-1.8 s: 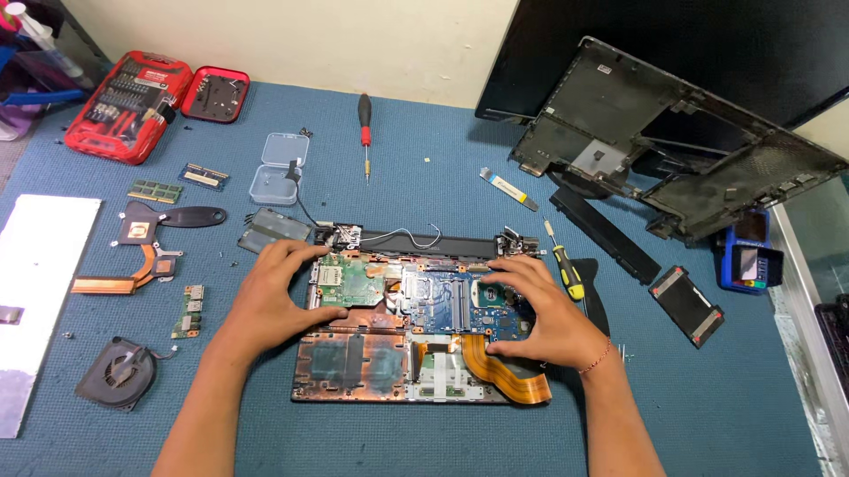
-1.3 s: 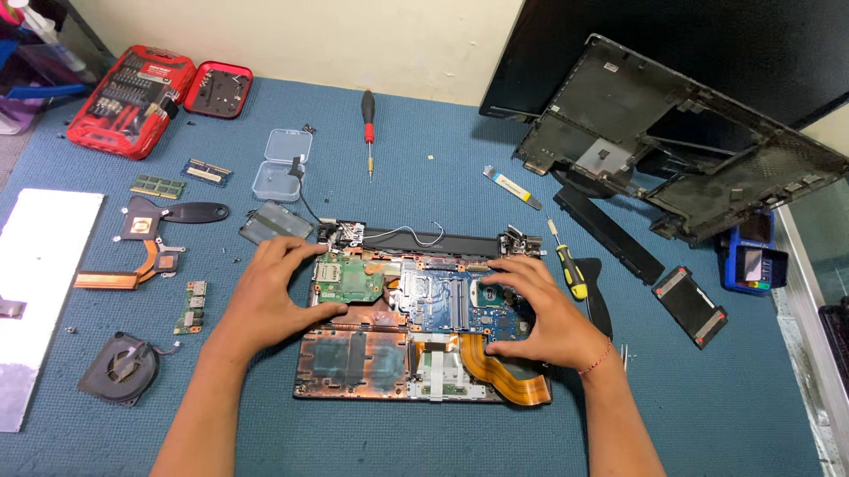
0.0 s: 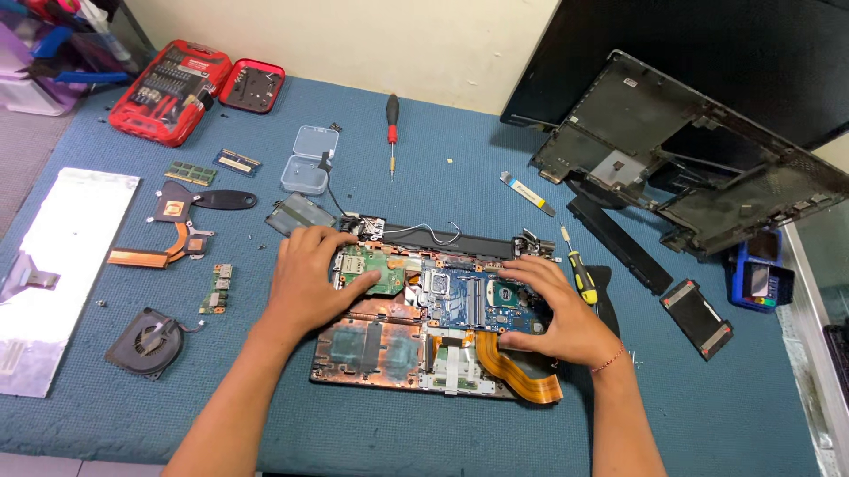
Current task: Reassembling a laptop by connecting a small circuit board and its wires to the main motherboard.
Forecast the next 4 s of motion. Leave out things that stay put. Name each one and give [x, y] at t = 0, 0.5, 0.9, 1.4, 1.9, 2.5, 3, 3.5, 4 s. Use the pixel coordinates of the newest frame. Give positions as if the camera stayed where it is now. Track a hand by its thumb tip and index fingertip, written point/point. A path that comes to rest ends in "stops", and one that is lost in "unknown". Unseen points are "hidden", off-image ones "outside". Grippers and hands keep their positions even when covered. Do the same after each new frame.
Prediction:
blue laptop motherboard with orange ribbon cable: [478, 299] [480, 300] [483, 302] [483, 302] [486, 302] [485, 303] [476, 298] [503, 294] [495, 290]
left hand: [375, 277]/[355, 244] [374, 246]/[355, 246] [359, 237]/[350, 241] [362, 227]/[372, 226] [348, 226]/[364, 237] [352, 235]/[354, 231] [347, 237]/[355, 233] [338, 235]/[361, 233] [327, 233]/[357, 233]
right hand: [500, 342]/[500, 276] [501, 343]/[499, 285] [502, 344]/[503, 289] [506, 343]/[506, 291] [507, 340]/[506, 291] [507, 339]/[505, 291] [480, 333]/[487, 269] [383, 308]/[375, 251] [382, 301]/[367, 240]

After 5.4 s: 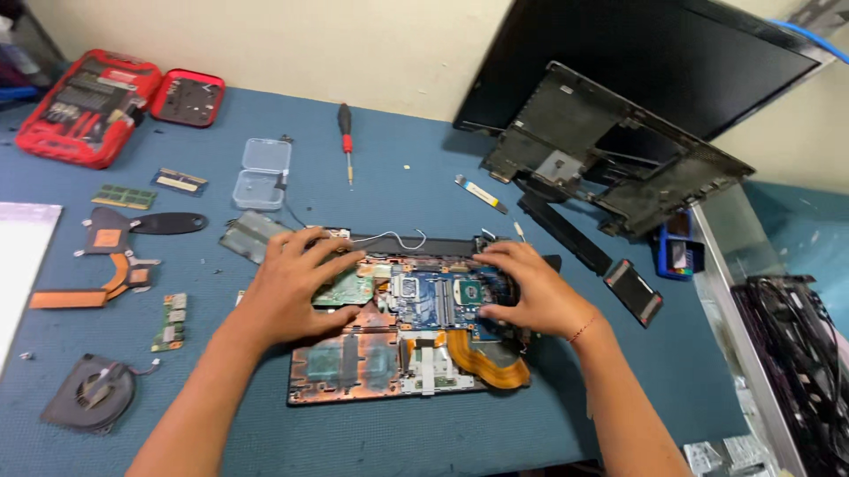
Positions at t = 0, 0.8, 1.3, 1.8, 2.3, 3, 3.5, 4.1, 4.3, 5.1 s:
blue laptop motherboard with orange ribbon cable: [448, 299] [455, 303] [452, 299] [450, 297] [449, 299] [450, 299] [451, 302] [469, 287] [463, 299] [456, 299]
left hand: [355, 310]/[359, 259] [363, 303]/[369, 261] [357, 313]/[366, 253] [351, 306]/[355, 245] [346, 302]/[350, 252] [340, 302]/[346, 250] [352, 309]/[353, 246] [294, 263]/[327, 253] [291, 252]/[319, 252] [277, 247]/[311, 245]
right hand: [481, 312]/[476, 259] [516, 356]/[524, 306] [513, 345]/[518, 303] [511, 339]/[515, 298] [505, 343]/[507, 304] [508, 340]/[508, 301] [511, 343]/[513, 305] [396, 341]/[404, 284] [344, 319]/[348, 256] [344, 307]/[325, 248]

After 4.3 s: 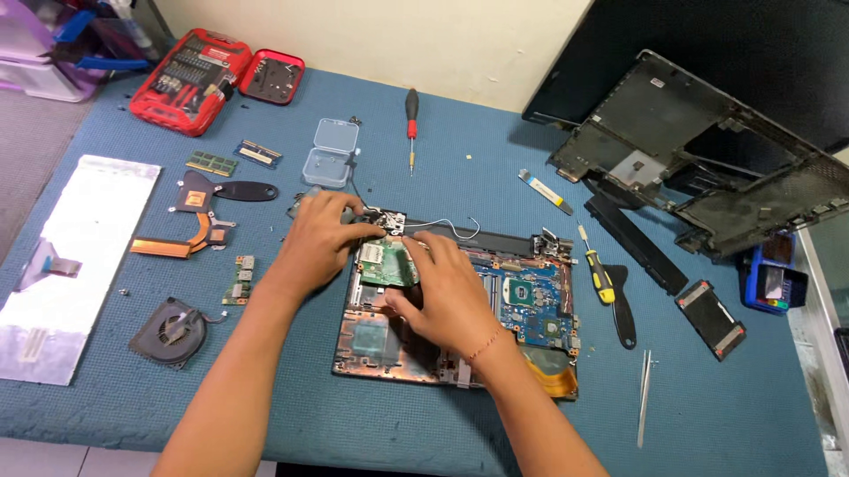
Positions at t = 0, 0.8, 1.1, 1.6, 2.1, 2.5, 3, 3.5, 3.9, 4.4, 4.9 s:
blue laptop motherboard with orange ribbon cable: [515, 298] [507, 297] [506, 296] [509, 293] [510, 292] [509, 288] [506, 287] [508, 286] [471, 279] [499, 289] [500, 290]
left hand: [350, 231]/[376, 233] [338, 224]/[369, 226] [336, 225]/[368, 226] [341, 225]/[369, 226] [358, 240]/[374, 227] [373, 277]/[374, 219] [372, 281]/[373, 219] [402, 284]/[398, 248] [398, 276]/[390, 259] [397, 279]/[388, 258] [387, 280]/[386, 259]
right hand: [393, 301]/[403, 240] [394, 289]/[382, 230] [395, 294]/[387, 231] [397, 293]/[388, 220] [394, 289]/[386, 231] [399, 288]/[391, 219] [404, 285]/[396, 223] [408, 284]/[409, 222] [476, 306]/[490, 242] [565, 325]/[571, 300] [563, 318]/[571, 300]

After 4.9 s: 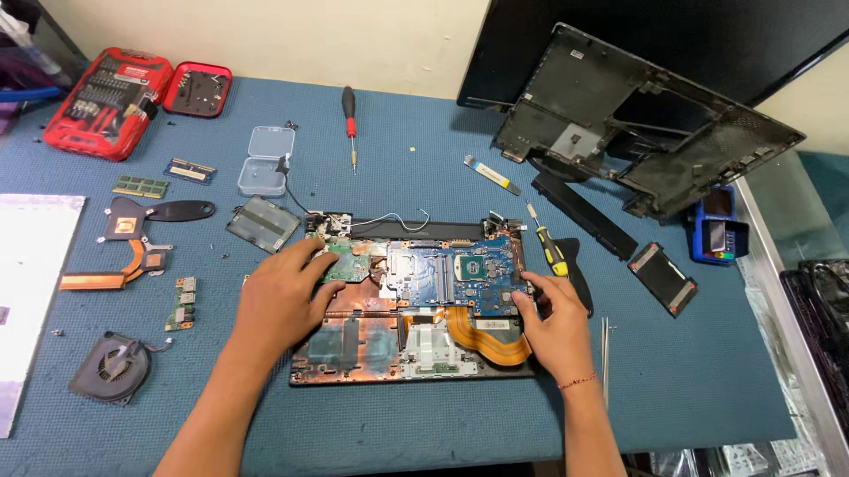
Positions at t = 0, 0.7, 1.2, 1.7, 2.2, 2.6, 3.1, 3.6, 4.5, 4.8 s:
blue laptop motherboard with orange ribbon cable: [454, 276] [455, 278] [455, 275] [465, 277] [460, 268] [460, 269] [410, 260] [414, 263] [405, 269] [410, 273]
small green circuit board with metal card slot: [345, 262] [346, 261] [337, 256] [332, 250] [339, 244] [348, 244] [362, 237] [376, 228] [356, 251] [363, 251]
left hand: [335, 281]/[332, 259] [338, 282]/[336, 257] [338, 281]/[304, 236] [338, 276]/[299, 239] [316, 257]/[312, 234] [320, 239]/[320, 232] [312, 230]/[314, 226] [315, 234]/[315, 231] [367, 291]/[355, 231] [369, 283]/[354, 230]
right hand: [516, 295]/[523, 276] [514, 298]/[523, 279] [515, 278]/[530, 253] [348, 288]/[334, 224] [355, 280]/[332, 210] [358, 278]/[340, 209] [364, 279]/[358, 206] [371, 279]/[367, 200] [364, 297]/[350, 213] [394, 312]/[386, 234]

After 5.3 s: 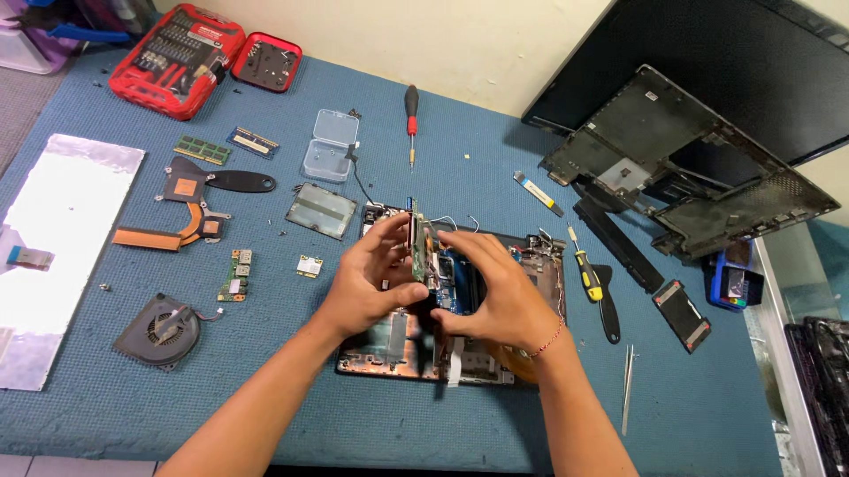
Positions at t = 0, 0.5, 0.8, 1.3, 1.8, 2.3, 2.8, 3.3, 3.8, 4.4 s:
blue laptop motherboard with orange ribbon cable: [454, 281] [464, 286] [474, 290] [529, 305] [559, 302] [565, 299] [567, 302] [568, 304] [531, 287] [585, 274]
small green circuit board with metal card slot: [418, 244] [441, 225] [494, 222] [588, 224] [668, 225] [700, 223] [731, 219] [742, 214] [684, 162] [610, 183]
left hand: [426, 293]/[408, 218] [448, 285]/[427, 215] [482, 269]/[467, 215] [534, 261]/[537, 217] [603, 261]/[600, 220] [490, 268]/[490, 240] [460, 247]/[462, 230] [452, 242]/[451, 222] [445, 236]/[443, 215] [376, 243]/[386, 232]
right hand: [440, 314]/[439, 234] [441, 323]/[449, 220] [469, 284]/[464, 211] [579, 288]/[546, 212] [658, 289]/[610, 214] [709, 293]/[622, 205] [736, 285]/[643, 202] [742, 271]/[659, 198] [687, 218]/[626, 166] [651, 270]/[600, 178]

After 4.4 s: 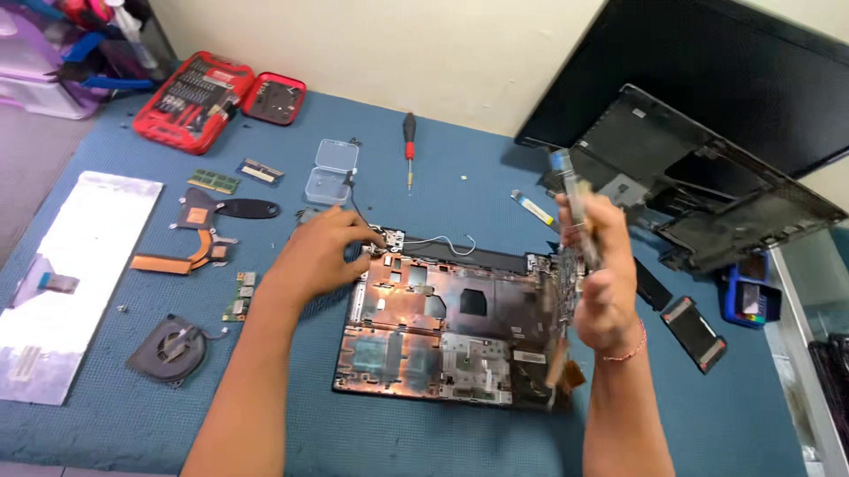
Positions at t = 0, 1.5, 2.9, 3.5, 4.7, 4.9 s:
blue laptop motherboard with orange ribbon cable: [565, 289] [529, 293] [466, 266] stops
small green circuit board with metal card slot: [573, 199] [414, 283] [385, 288] [385, 284] stops
left hand: [364, 261]/[374, 250] [408, 294]/[408, 273] [374, 282]/[365, 266] [377, 276]/[368, 262] [383, 274]/[374, 252] [386, 278]/[373, 251]
right hand: [611, 284]/[568, 194] [437, 309]/[437, 262] [393, 254]/[380, 245] [391, 238]/[389, 233] [387, 255]/[378, 243] [389, 258]/[379, 248]

